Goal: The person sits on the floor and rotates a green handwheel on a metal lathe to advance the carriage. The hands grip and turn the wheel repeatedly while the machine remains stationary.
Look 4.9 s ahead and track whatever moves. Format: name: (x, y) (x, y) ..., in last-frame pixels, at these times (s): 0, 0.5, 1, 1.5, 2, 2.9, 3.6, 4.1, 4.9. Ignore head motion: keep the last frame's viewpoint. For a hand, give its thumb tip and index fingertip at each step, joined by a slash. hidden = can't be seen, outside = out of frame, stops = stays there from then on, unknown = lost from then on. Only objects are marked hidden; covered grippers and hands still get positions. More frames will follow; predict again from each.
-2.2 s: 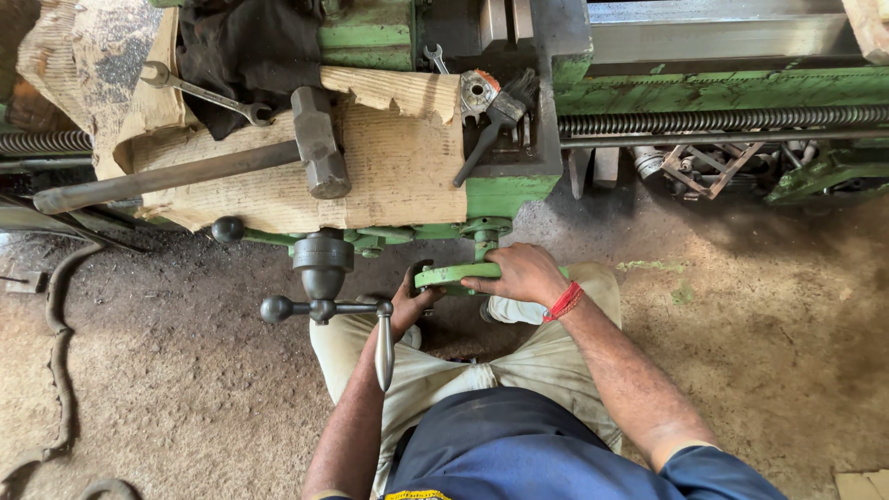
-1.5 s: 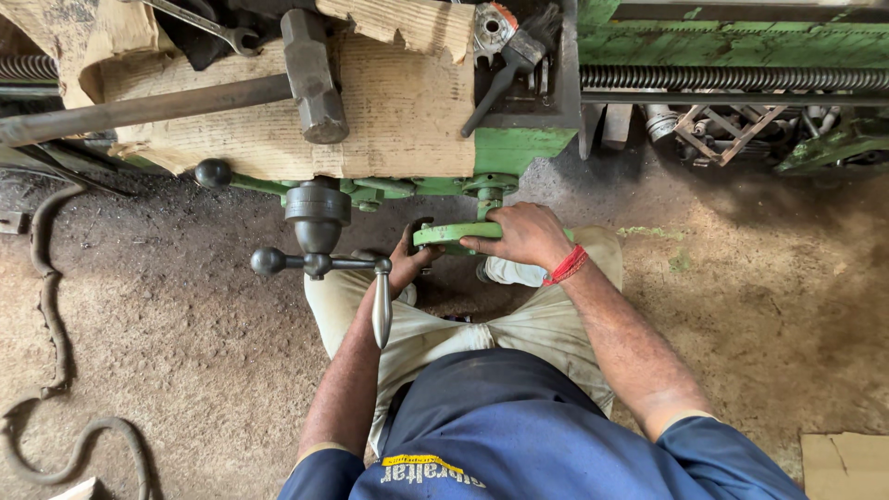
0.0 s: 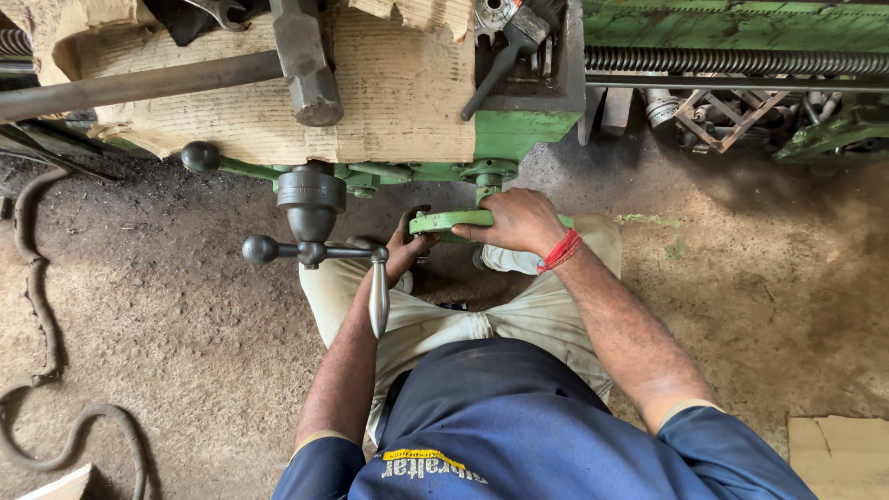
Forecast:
left hand: (435, 236)/(426, 208) (436, 235)/(429, 207) (434, 234)/(429, 208) (450, 234)/(435, 197) (435, 219)/(429, 205) (420, 217)/(416, 210) (422, 216)/(417, 218) (433, 222)/(427, 219) (441, 219)/(435, 214)
right hand: (457, 235)/(493, 224) (456, 233)/(491, 226) (457, 232)/(495, 223) (441, 231)/(480, 220) (436, 234)/(477, 224) (470, 236)/(484, 217) (464, 238)/(490, 227) (475, 237)/(502, 230) (478, 234)/(503, 224)

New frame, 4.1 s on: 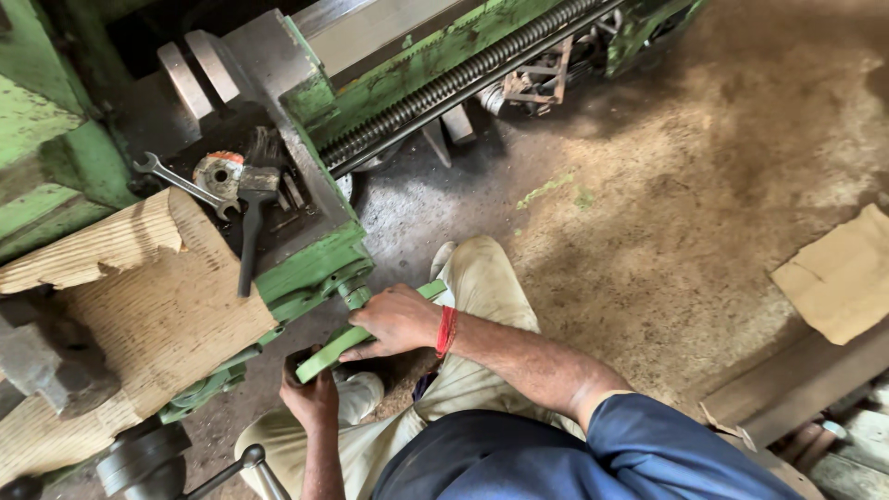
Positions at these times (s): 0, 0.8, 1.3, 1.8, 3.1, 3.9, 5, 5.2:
green handwheel: (364, 333) (364, 322) (364, 315) (347, 328) stops
left hand: (321, 352)/(315, 352) (325, 346)/(318, 343) (324, 340)/(318, 340) (315, 354)/(299, 347) (314, 334)/(309, 343) (315, 332)/(313, 345) (319, 343)/(315, 346) (319, 350)/(311, 347)
right hand: (346, 364)/(376, 331) (350, 356)/(376, 321) (347, 354)/(375, 315) (328, 361)/(348, 326) (327, 362)/(359, 325) (330, 361)/(362, 319) (326, 368)/(356, 329) (322, 372)/(353, 331)

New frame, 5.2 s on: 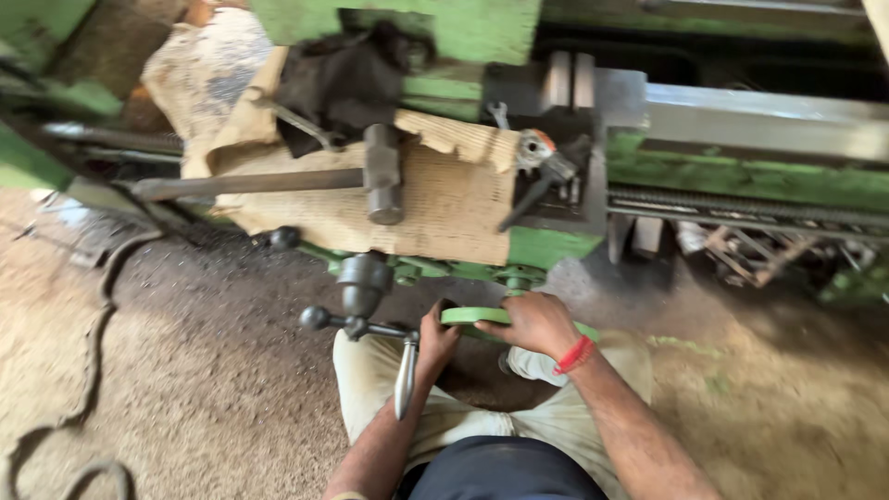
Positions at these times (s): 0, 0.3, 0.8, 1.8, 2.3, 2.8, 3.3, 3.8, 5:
green handwheel: (508, 318) (506, 317) (506, 315) (530, 318) (522, 321) stops
left hand: (463, 317)/(459, 311) (463, 318)/(457, 313) (464, 318)/(455, 315) (496, 317)/(488, 299) (488, 311)/(474, 311) stops
right hand: (479, 329)/(513, 322) (478, 330)/(511, 325) (476, 329)/(508, 321) (489, 329)/(514, 311) (533, 339)/(546, 310) (524, 332)/(541, 310) (522, 331)/(542, 309) (523, 332)/(543, 314) (522, 332)/(546, 318)

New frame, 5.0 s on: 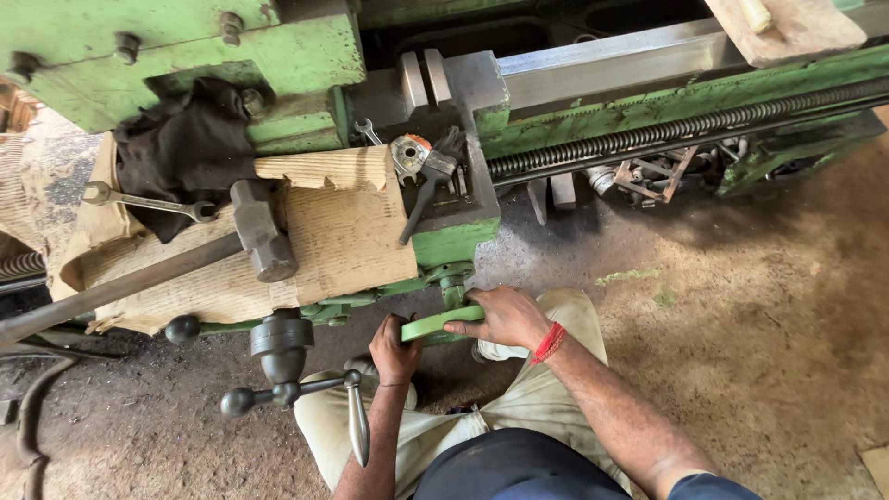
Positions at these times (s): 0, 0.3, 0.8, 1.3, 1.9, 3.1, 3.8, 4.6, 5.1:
right hand: (448, 332)/(471, 307) (447, 332)/(470, 307) (445, 331)/(469, 306) (441, 334)/(466, 304) (438, 334)/(466, 306) (434, 336)/(465, 311) (432, 337)/(469, 314) stops

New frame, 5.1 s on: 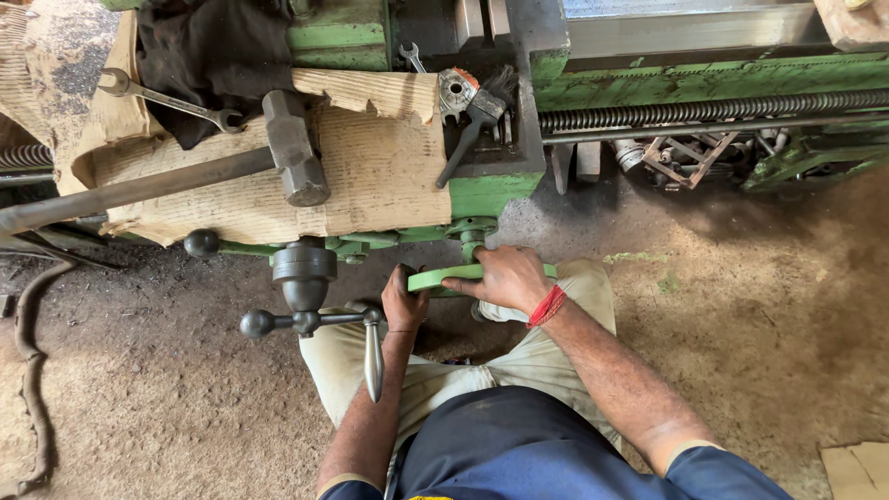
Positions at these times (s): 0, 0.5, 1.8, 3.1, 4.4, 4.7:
left hand: (426, 272)/(412, 278) (427, 274)/(412, 279) (421, 280)/(407, 276) (442, 272)/(429, 269) stops
right hand: (447, 287)/(489, 273) (444, 287)/(487, 273) (435, 286)/(475, 269) (465, 286)/(483, 249) (472, 292)/(496, 269) (471, 292)/(497, 268)

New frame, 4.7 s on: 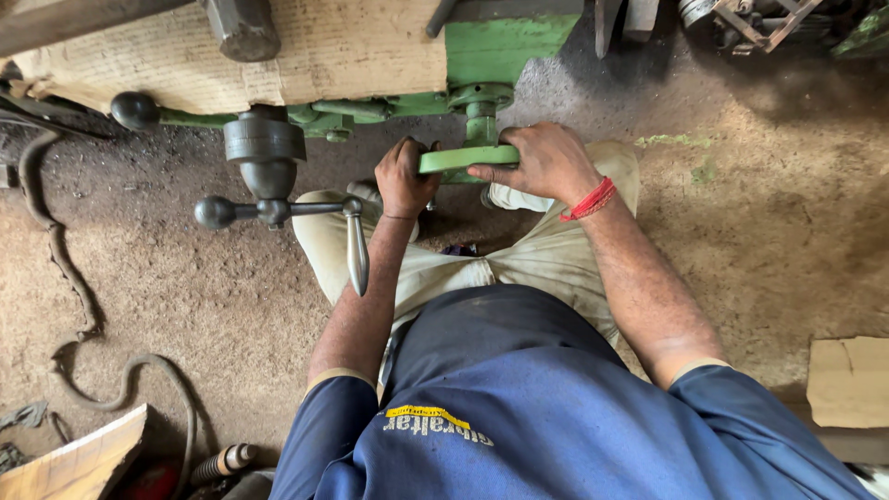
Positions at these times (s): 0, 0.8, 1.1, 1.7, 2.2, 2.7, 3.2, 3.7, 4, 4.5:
right hand: (472, 180)/(508, 153) (468, 178)/(506, 153) (465, 177)/(504, 155) (461, 177)/(500, 154) (458, 175)/(487, 151) (452, 180)/(484, 155) (463, 181)/(495, 152) (458, 181)/(496, 156) (456, 182)/(499, 160) (453, 183)/(491, 156)

